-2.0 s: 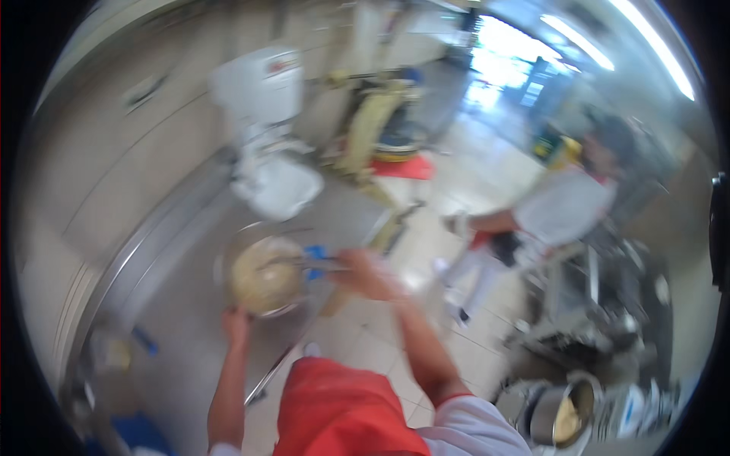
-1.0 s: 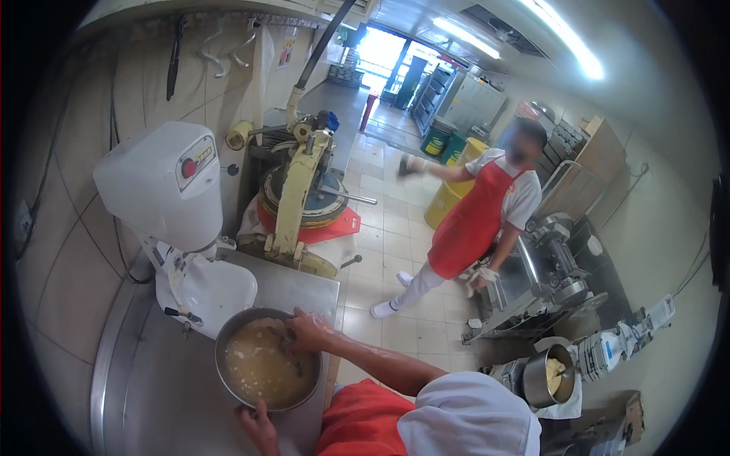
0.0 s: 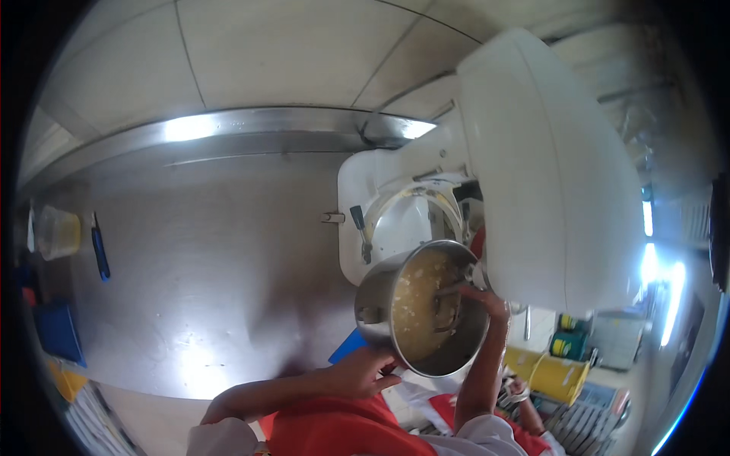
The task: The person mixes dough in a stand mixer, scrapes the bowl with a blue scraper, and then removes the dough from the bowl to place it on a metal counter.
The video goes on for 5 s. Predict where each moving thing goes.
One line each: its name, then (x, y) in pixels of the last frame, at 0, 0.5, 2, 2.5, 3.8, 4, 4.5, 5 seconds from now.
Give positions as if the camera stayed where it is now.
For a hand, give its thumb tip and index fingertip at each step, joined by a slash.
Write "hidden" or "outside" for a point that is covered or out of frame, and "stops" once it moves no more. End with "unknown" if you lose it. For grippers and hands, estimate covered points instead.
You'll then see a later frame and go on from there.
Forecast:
steel mixing bowl with dough: (422, 309) (428, 259) (429, 229) (435, 252) stops
metal beater paddle: (448, 301) (474, 233) (455, 265) (426, 260) (449, 277) (452, 279) (445, 274) (441, 268)
left hand: (400, 381)/(400, 366) (439, 344)/(436, 331) (428, 287)/(426, 274) (376, 261)/(378, 248) (363, 382)/(362, 380) (332, 376)/(334, 380) (313, 337)/(313, 335) (316, 336)/(315, 334)
right hand: (459, 296)/(473, 276) (480, 244)/(491, 221) (448, 245)/(466, 244) (427, 269)/(436, 245) (421, 287)/(422, 272) (422, 278)/(428, 264) (443, 275)/(449, 268) (436, 276)/(452, 262)

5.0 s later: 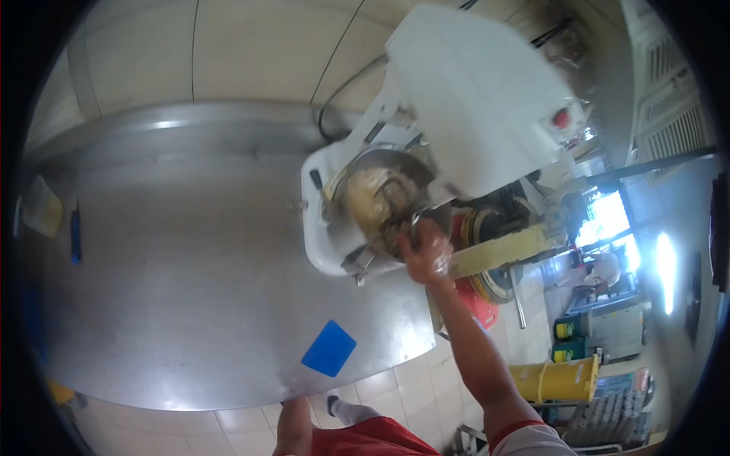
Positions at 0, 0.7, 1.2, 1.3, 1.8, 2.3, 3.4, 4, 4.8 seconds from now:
metal beater paddle: (399, 207) (443, 217) stops
left hand: (294, 363)/(293, 364) (520, 190)/(445, 86) (562, 127)/(527, 77) (556, 120)/(529, 71) (531, 105)/(533, 73) (535, 112)/(538, 79) unknown
right hand: (401, 237)/(414, 222) (432, 135)/(412, 135) (498, 115)/(489, 109) (473, 124)/(465, 112) (429, 178)/(430, 150) (434, 180)/(435, 150) stops

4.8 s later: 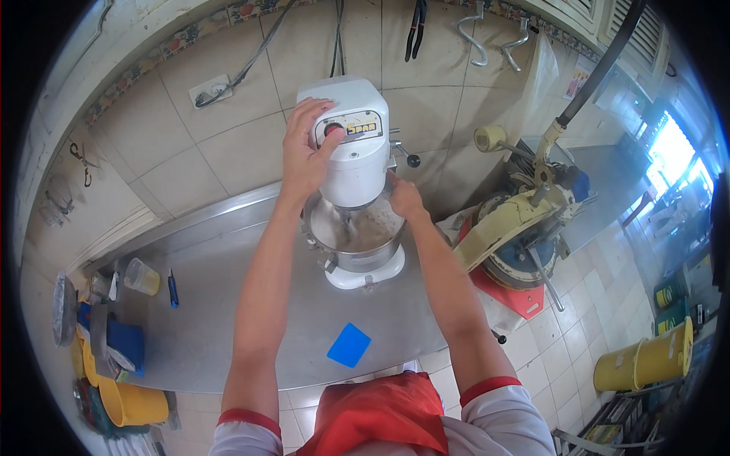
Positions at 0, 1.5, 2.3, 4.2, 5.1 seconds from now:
left hand: (342, 132)/(331, 108) (341, 130)/(332, 106) (308, 234)/(303, 228) (326, 107)/(324, 88) (355, 117)/(344, 103)
right hand: (395, 194)/(388, 171) (398, 194)/(393, 170) (391, 195)/(391, 195) (392, 198)/(410, 189) (413, 202)/(417, 197)

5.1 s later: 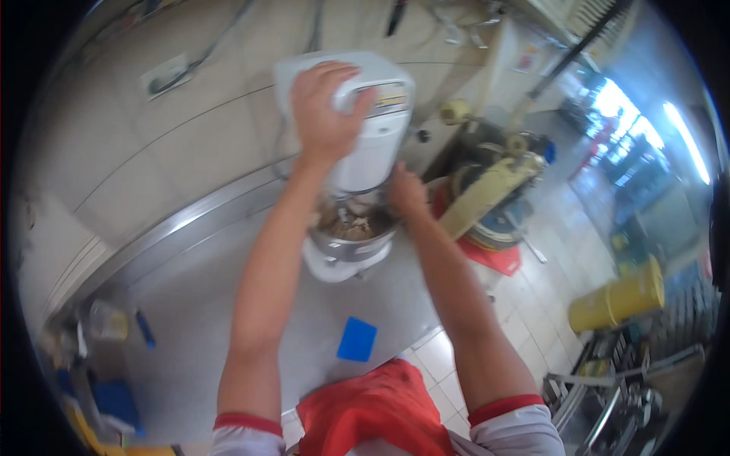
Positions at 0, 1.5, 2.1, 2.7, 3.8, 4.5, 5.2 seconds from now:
left hand: (364, 91)/(353, 75) (354, 92)/(344, 76) (355, 93)/(344, 76) (363, 98)/(343, 77) (364, 108)/(341, 80) stops
right hand: (394, 180)/(397, 174) (386, 182)/(392, 173) (386, 183)/(392, 173) (377, 173)/(381, 165) (425, 79)/(408, 74) (374, 165)/(379, 170) (374, 163)/(379, 168)

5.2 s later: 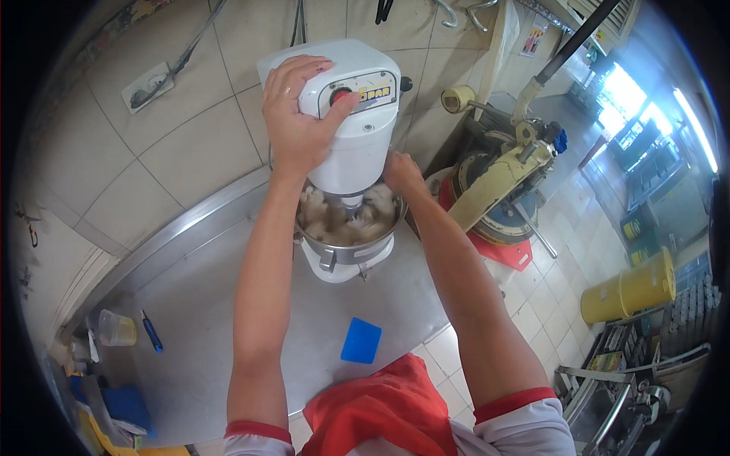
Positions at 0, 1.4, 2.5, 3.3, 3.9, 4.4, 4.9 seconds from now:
left hand: (354, 98)/(330, 67) (360, 93)/(345, 64) (353, 92)/(339, 69) stops

